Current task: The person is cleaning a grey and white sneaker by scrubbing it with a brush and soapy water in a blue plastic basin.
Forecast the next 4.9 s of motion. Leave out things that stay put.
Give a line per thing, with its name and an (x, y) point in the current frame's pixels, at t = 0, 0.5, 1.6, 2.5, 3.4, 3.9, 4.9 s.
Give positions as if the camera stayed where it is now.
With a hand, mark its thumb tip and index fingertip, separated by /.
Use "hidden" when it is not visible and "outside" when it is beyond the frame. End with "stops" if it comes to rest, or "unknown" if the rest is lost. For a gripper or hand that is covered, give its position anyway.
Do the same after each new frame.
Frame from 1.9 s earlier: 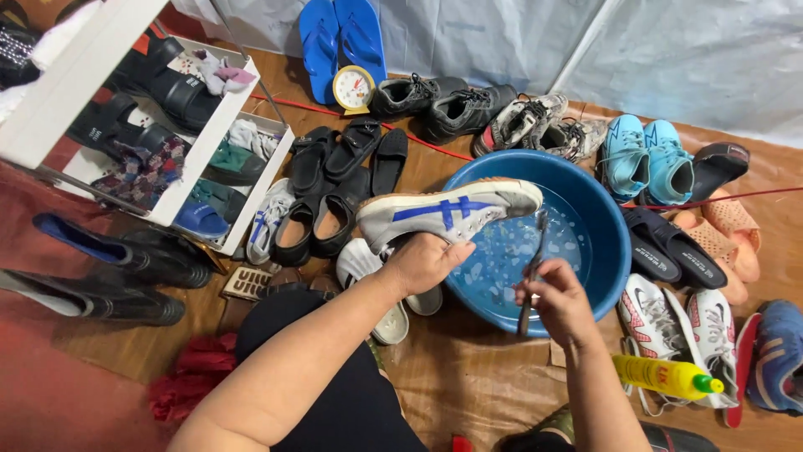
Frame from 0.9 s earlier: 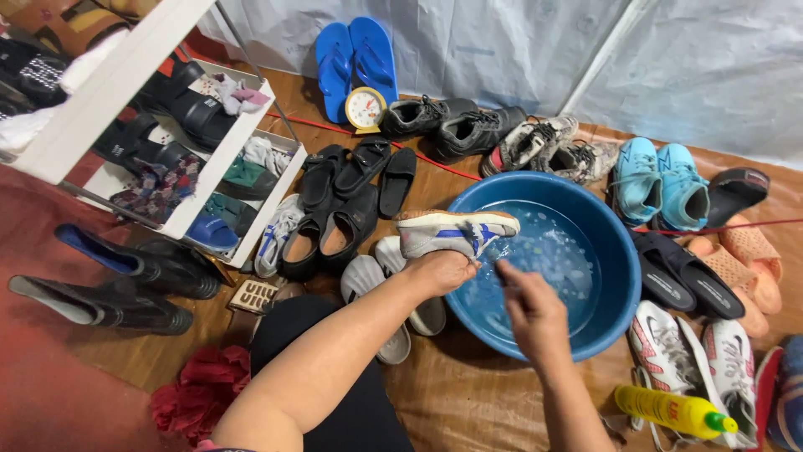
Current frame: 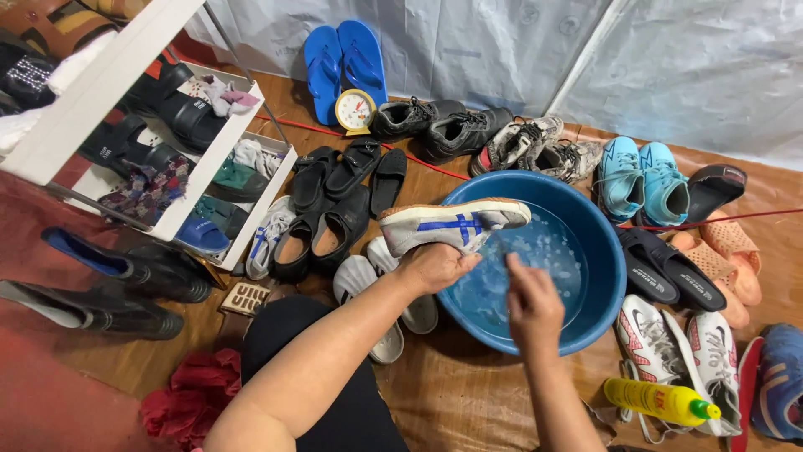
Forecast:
grey and white sneaker with blue stripes: (453, 226) (465, 236) (495, 216) (485, 218) (480, 232) (476, 231) (448, 214)
black toothbrush: (504, 246) (564, 246) (550, 274) (549, 272) (570, 263) (574, 243) (558, 249)
left hand: (481, 258)/(460, 269) (485, 269)/(457, 282) (497, 252)/(491, 228) (480, 238)/(471, 231) (476, 227)/(477, 224) (462, 239)/(474, 231) (458, 234)/(464, 242)
right hand: (511, 288)/(507, 259) (530, 265)/(569, 238) (531, 266)/(534, 281) (527, 266)/(529, 278) (544, 258)/(555, 250) (534, 264)/(546, 242) (565, 281)/(565, 260)

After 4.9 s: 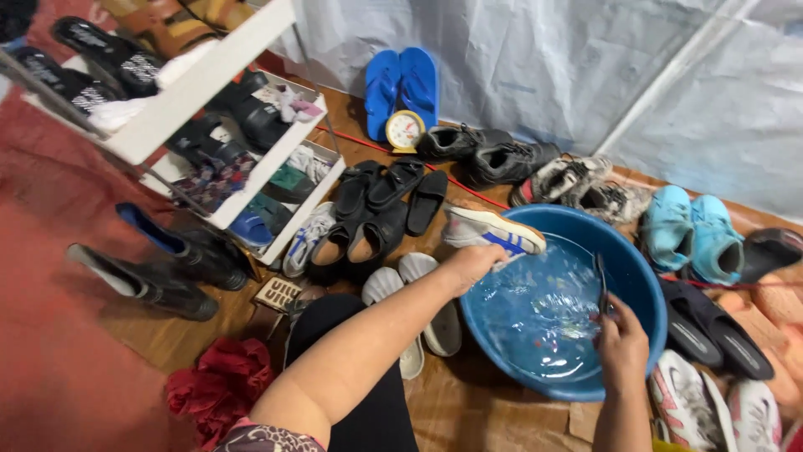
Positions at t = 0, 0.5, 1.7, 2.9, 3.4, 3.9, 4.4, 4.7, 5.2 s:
grey and white sneaker with blue stripes: (494, 235) (512, 237) (506, 233) (500, 229) (511, 250) (511, 257) (513, 258) (511, 259) (554, 275)
black toothbrush: (602, 286) (551, 274) (563, 270) (641, 288) outside outside outside outside outside
yellow dish soap bottle with green cap: (671, 447) (671, 447) (671, 447) (671, 447) (671, 447) outside (690, 448) (695, 451) (764, 328)
left hand: (502, 256)/(507, 264) (517, 264)/(515, 267) (508, 254)/(510, 245) (495, 221)/(506, 216) (510, 233)/(518, 238) (516, 241)/(520, 245) (517, 241)/(521, 245) (515, 242)/(520, 247) (553, 282)/(567, 269)
right hand: (606, 320)/(608, 298) (571, 302)/(564, 279) (572, 303)/(571, 279) (633, 328)/(652, 304) outside outside outside (674, 436)/outside (752, 359)/outside

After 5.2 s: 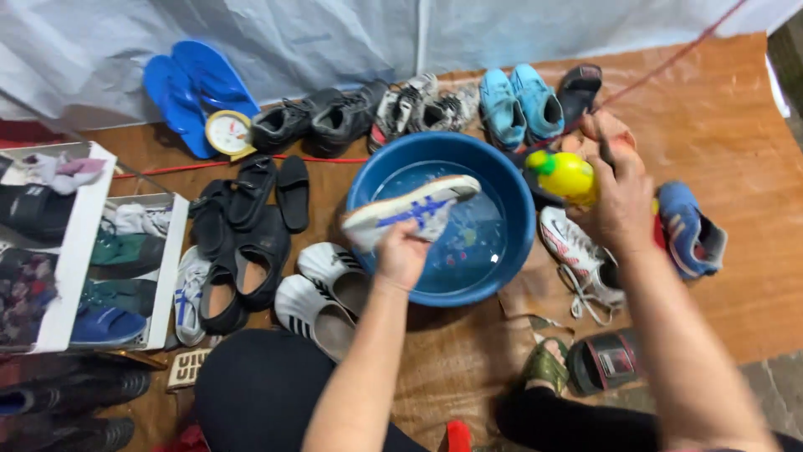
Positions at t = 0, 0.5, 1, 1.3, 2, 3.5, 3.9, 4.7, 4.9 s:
grey and white sneaker with blue stripes: (412, 212) (415, 214) (404, 217) (401, 219) (401, 223) (417, 215) (434, 223) (419, 217) (414, 221)
black toothbrush: (600, 144) (447, 100) (403, 104) (415, 100) (402, 119) hidden hidden (450, 225) (474, 220)
yellow dish soap bottle with green cap: (567, 176) (541, 92) (504, 74) (517, 68) (499, 79) (585, 243) (572, 273) stops
left hand: (413, 219)/(420, 201) (432, 226)/(438, 207) (423, 232)/(429, 212) (420, 235)/(422, 207) (424, 231)/(436, 239) (408, 229)/(418, 219) (443, 240)/(449, 235) (438, 241)/(439, 230) (437, 236)/(438, 234)
right hand: (573, 201)/(589, 155) (513, 131)/(487, 109) (492, 113)/(451, 97) (504, 112)/(460, 93) (502, 121)/(451, 113) (569, 253)/(599, 241) (560, 282)/(587, 273) (476, 264)/(462, 235) (492, 253)/(478, 231)

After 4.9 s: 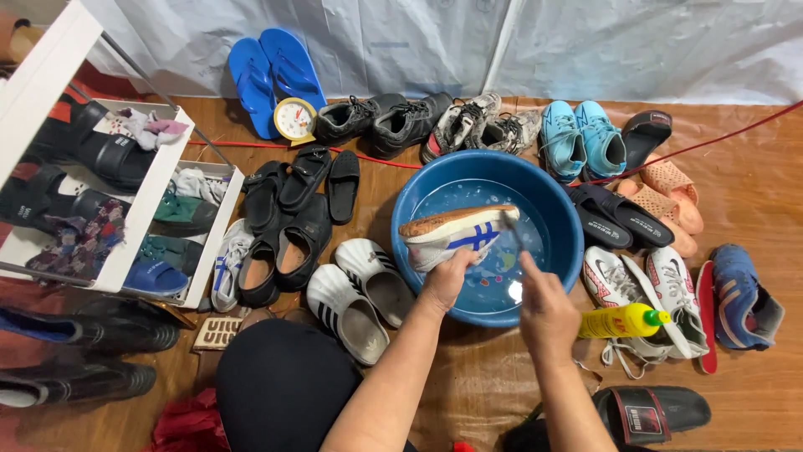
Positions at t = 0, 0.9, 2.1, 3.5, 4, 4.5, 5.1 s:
grey and white sneaker with blue stripes: (457, 236) (453, 231) (409, 227) (435, 231) (442, 226) (448, 229) (481, 241)
black toothbrush: (518, 246) (511, 244) (520, 257) (489, 249) (459, 266) (529, 240) (568, 226)
left hand: (477, 255)/(478, 253) (449, 225)/(461, 228) (421, 220)/(420, 218) (433, 223)/(440, 227) (409, 216)/(431, 218) (410, 214)/(438, 219) (473, 236)/(448, 261)
right hand: (531, 282)/(520, 257) (522, 282)/(513, 257) (528, 281)/(529, 259) (498, 274)/(495, 255) (478, 292)/(470, 275) (531, 267)/(541, 247) (535, 241)/(550, 266)

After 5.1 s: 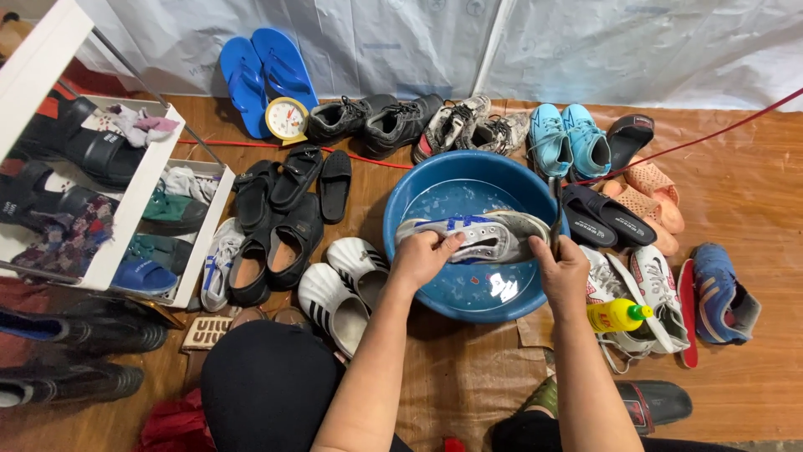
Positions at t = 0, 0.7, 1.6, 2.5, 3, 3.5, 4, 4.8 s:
grey and white sneaker with blue stripes: (473, 239) (478, 243) (447, 233) (440, 246) (428, 242) (428, 239) (439, 244) (444, 237)
black toothbrush: (557, 223) (575, 225) (498, 240) (484, 236) (464, 241) (492, 226) (454, 248) (494, 228)
left hand: (465, 233)/(441, 258) (480, 250)/(467, 263) (434, 211)/(454, 216) (426, 226)/(454, 224) (456, 244)/(467, 246) (437, 261)/(430, 259) (463, 272)/(466, 271) (457, 256)/(463, 244)
right hand: (525, 238)/(540, 262) (543, 241)/(543, 265) (501, 271)/(501, 243) (491, 275)/(492, 245) (481, 280)/(481, 246) (498, 266)/(499, 234) (479, 283)/(474, 253) (493, 264)/(488, 240)

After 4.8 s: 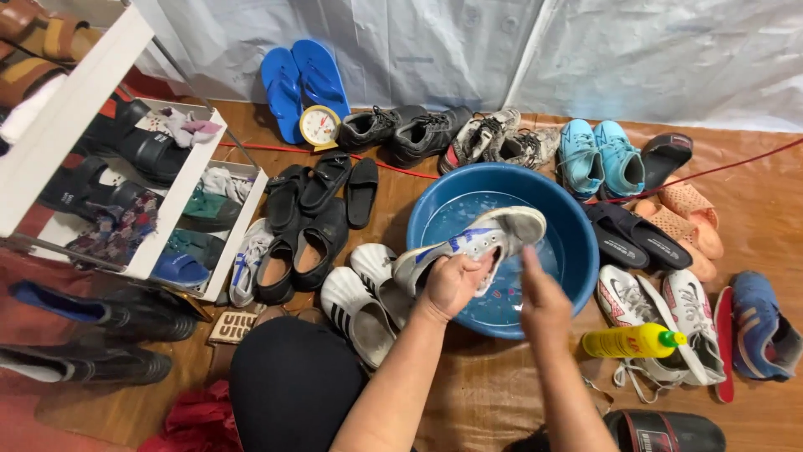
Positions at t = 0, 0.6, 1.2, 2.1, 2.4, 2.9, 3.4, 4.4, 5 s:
grey and white sneaker with blue stripes: (470, 247) (463, 252) (439, 244) (464, 245) (466, 246) (452, 248) (455, 247) (471, 251) (478, 250)
black toothbrush: (522, 241) (489, 258) (506, 284) (484, 252) (504, 246) (501, 245) (471, 256) (513, 238) (525, 237)
left hand: (483, 267)/(489, 255) (436, 226)/(476, 231) (410, 221)/(436, 218) (424, 227)/(466, 231) (426, 224)/(475, 227) (447, 227)/(477, 241) (488, 269)/(482, 251) (434, 247)/(494, 223) (426, 246)/(490, 228)
right hand: (520, 278)/(516, 253) (500, 289)/(497, 266) (522, 297)/(516, 286) (495, 288)/(487, 262) (505, 286)/(500, 258) (504, 281)/(497, 255) (503, 286)/(490, 259) (527, 274)/(521, 243) (528, 272)/(525, 241)

